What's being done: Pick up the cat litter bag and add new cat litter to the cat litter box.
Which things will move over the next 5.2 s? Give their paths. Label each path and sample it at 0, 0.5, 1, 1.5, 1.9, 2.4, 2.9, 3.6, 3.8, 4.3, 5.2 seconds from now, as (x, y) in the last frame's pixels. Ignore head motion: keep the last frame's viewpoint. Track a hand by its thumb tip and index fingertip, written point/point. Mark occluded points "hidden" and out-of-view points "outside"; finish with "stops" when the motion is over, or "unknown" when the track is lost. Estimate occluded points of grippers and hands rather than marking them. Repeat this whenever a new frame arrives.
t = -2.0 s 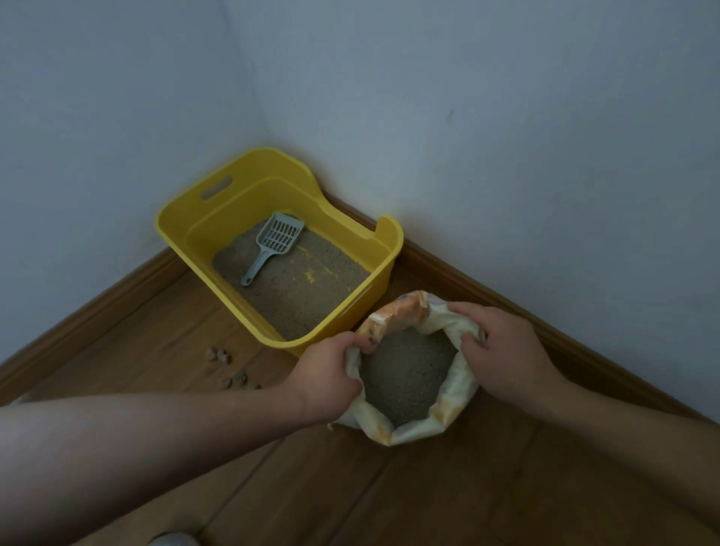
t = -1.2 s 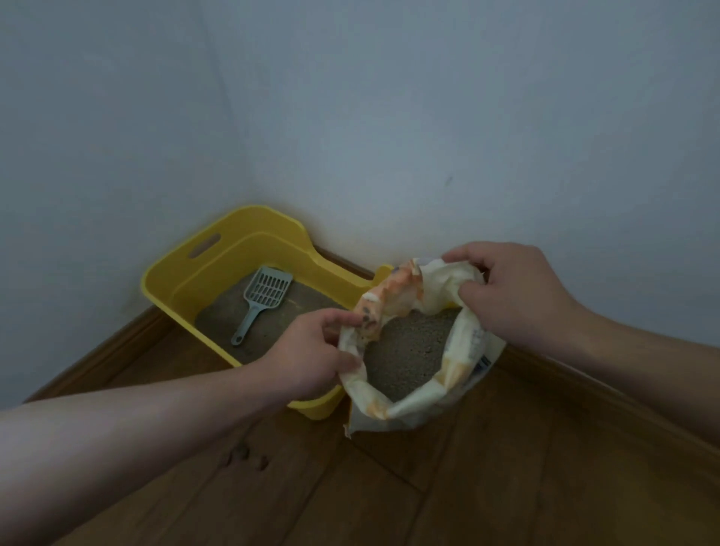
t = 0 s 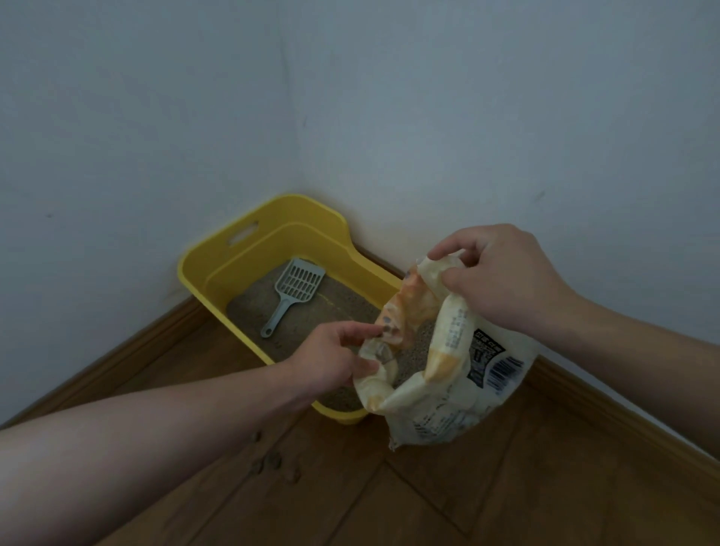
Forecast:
open cat litter bag: (444, 358) (430, 357) (429, 355) (430, 355) (429, 356) (446, 361) (470, 373) (520, 379) (525, 391) (521, 431) (504, 443)
left hand: (374, 368)/(385, 331) (369, 370)/(375, 336) (359, 376)/(361, 346) (359, 378)/(364, 347) (368, 377)/(377, 330) (381, 375)/(389, 326) (407, 383)/(419, 327) (457, 371)/(476, 330) (468, 380)/(487, 340) (464, 420)/(478, 380) (460, 437)/(464, 396)
right hand: (442, 271)/(426, 258) (399, 266)/(387, 254) (388, 265)/(380, 253) (389, 265)/(380, 253) (422, 273)/(406, 258) (459, 284)/(444, 268) (517, 307)/(499, 288) (593, 335)/(564, 323) (594, 355)/(570, 335) (581, 404)/(565, 373) (555, 433)/(542, 396)

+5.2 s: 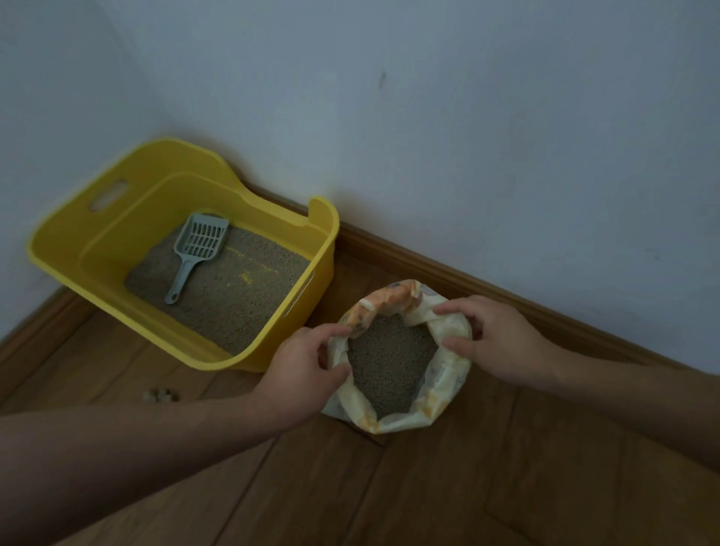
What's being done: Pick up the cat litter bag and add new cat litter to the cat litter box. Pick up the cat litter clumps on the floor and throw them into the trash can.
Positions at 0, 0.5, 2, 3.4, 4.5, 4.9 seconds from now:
left hand: (349, 361)/(351, 321) (352, 361)/(351, 322) (333, 251)/(332, 224) unknown
right hand: (443, 338)/(432, 305) (442, 334)/(431, 304) (410, 242)/(415, 226) unknown

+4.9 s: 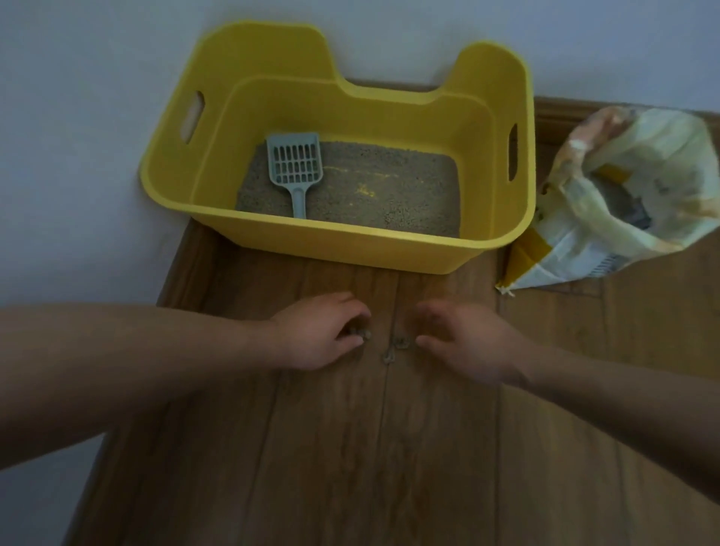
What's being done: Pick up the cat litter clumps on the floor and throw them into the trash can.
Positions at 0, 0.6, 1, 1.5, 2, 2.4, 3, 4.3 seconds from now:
bunch of grey litter clumps: (362, 333) (365, 338) (370, 343) (381, 350) (385, 344) (375, 333) (353, 321) (338, 336)
bunch of grey litter clumps: (397, 347) (396, 342) (410, 331) (429, 336) (428, 342) (415, 341) (399, 342) (363, 328)
left hand: (366, 336)/(374, 312) (373, 343)/(376, 334) (383, 353)/(383, 339) (392, 361)/(401, 341) (397, 356)/(391, 342) (386, 343)/(378, 331) (363, 328)/(356, 321) (347, 342)/(347, 329)
right hand: (416, 336)/(410, 303) (397, 349)/(390, 328) (411, 339)/(406, 322) (419, 345)/(414, 323) (424, 344)/(420, 329) (405, 350)/(399, 320) (394, 348)/(394, 338) (358, 338)/(352, 323)

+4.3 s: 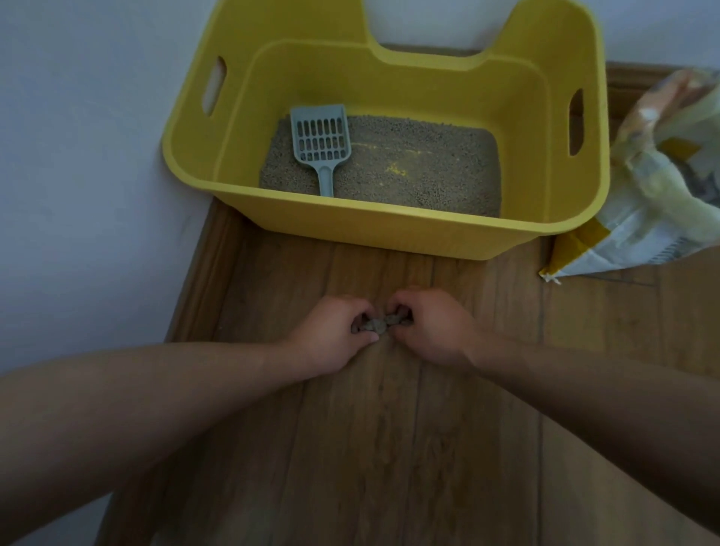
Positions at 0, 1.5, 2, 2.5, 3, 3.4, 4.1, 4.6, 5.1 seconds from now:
bunch of grey litter clumps: (370, 325) (488, 275) hidden hidden hidden hidden hidden hidden hidden
bunch of grey litter clumps: (397, 317) (615, 293) hidden hidden hidden hidden hidden hidden hidden
left hand: (380, 332)/(378, 318) (523, 286)/(513, 253) unknown
right hand: (392, 328)/(384, 312) (575, 318)/(586, 281) unknown

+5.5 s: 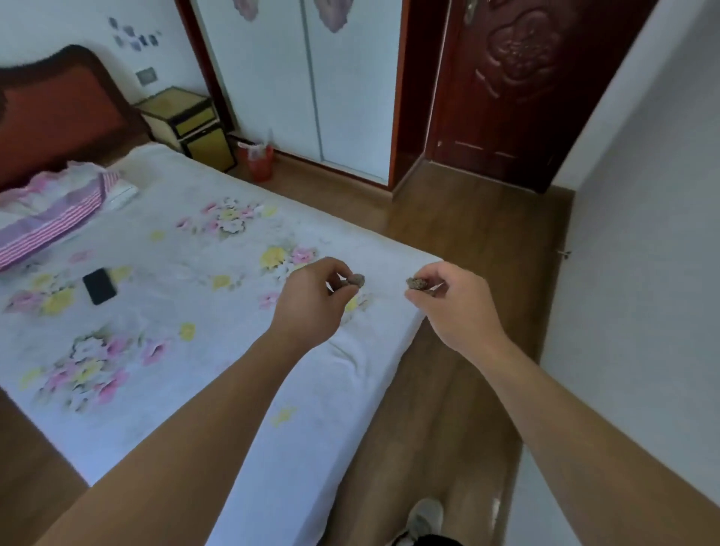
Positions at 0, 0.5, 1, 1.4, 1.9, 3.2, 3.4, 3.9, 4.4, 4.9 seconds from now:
bunch of grey litter clumps: (352, 280) (440, 186) (448, 105) (448, 76) (422, 59) (273, 31) (251, 30) (222, 24) (226, 56) (240, 114)
bunch of grey litter clumps: (420, 284) (495, 190) (490, 110) (479, 77) (448, 52) (286, 25) (265, 26) (242, 24) (239, 55) (251, 112)
left hand: (352, 286)/(352, 283) (443, 189)/(442, 186) (453, 107)/(451, 104) (450, 80)/(451, 74) (424, 61)/(423, 57) (274, 32)/(273, 30) (252, 31)/(251, 29) (224, 25)/(222, 22) (227, 57)/(227, 54) (241, 115)/(241, 112)
right hand: (406, 287)/(410, 283) (483, 193)/(488, 188) (481, 113)/(485, 108) (474, 81)/(475, 77) (445, 57)/(445, 52) (285, 27)/(283, 25) (265, 28)/(263, 27) (240, 26)/(240, 25) (237, 56)/(237, 57) (249, 113)/(248, 113)

